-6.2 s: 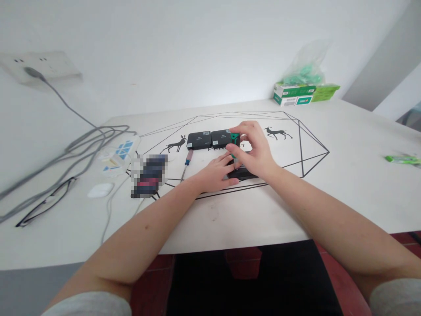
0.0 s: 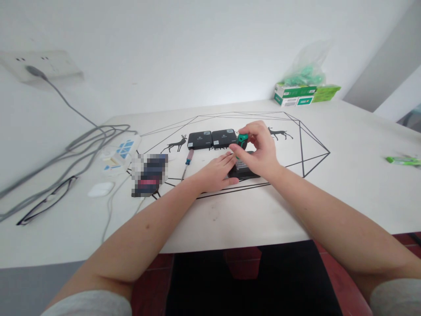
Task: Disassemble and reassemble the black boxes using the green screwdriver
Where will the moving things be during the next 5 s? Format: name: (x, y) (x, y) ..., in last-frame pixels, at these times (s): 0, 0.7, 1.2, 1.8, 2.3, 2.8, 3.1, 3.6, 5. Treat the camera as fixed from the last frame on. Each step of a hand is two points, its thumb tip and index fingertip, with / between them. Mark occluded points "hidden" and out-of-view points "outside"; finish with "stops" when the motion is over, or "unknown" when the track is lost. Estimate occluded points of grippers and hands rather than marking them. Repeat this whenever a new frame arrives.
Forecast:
green and black screwdriver: (241, 146) (251, 137) (255, 132) (243, 141) (239, 143) (238, 143) (240, 142) (239, 142) (238, 145)
black box with large white label: (244, 166) (243, 165) (243, 165) (251, 176) stops
left hand: (240, 181)/(241, 158) (222, 161)/(222, 164) (235, 179)/(230, 153) (246, 199)/(241, 163) (245, 201)/(241, 159) (244, 201)/(242, 160) (244, 201)/(243, 159) (244, 201)/(242, 161) (245, 199)/(246, 161)
right hand: (232, 146)/(238, 136) (246, 132)/(258, 115) (251, 126)/(262, 111) (236, 139)/(243, 127) (235, 141)/(236, 130) (234, 142)/(235, 130) (233, 142)/(236, 130) (235, 142)/(237, 130) (230, 147)/(234, 134)

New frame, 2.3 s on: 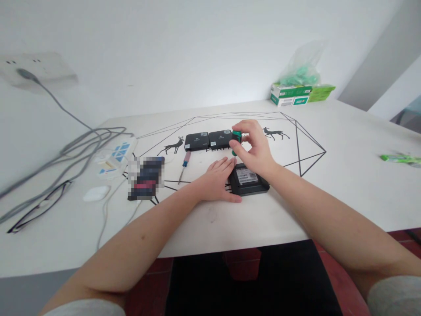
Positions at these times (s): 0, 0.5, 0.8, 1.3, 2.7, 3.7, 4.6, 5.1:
right hand: (232, 142)/(232, 131) (231, 143)/(231, 131) (230, 143)/(232, 131) (231, 143)/(233, 131) (227, 148)/(231, 135) (234, 144)/(235, 129) (244, 140)/(241, 128) (240, 141)/(236, 130)

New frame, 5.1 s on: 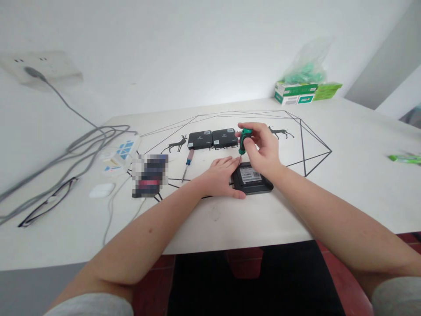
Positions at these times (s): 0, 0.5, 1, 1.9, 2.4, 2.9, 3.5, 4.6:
right hand: (244, 140)/(240, 128) (241, 142)/(239, 131) (235, 145)/(237, 132) (236, 142)/(243, 132) (236, 142)/(241, 131) (240, 141)/(240, 126) (244, 139)/(240, 130) (233, 145)/(239, 130)

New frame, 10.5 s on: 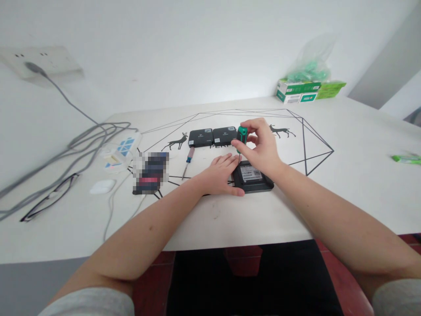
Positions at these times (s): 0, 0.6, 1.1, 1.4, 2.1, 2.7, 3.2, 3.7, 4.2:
right hand: (234, 143)/(239, 128) (244, 137)/(235, 124) (240, 139)/(237, 123) (246, 136)/(234, 127) (244, 137)/(237, 125) (239, 140)/(236, 125) stops

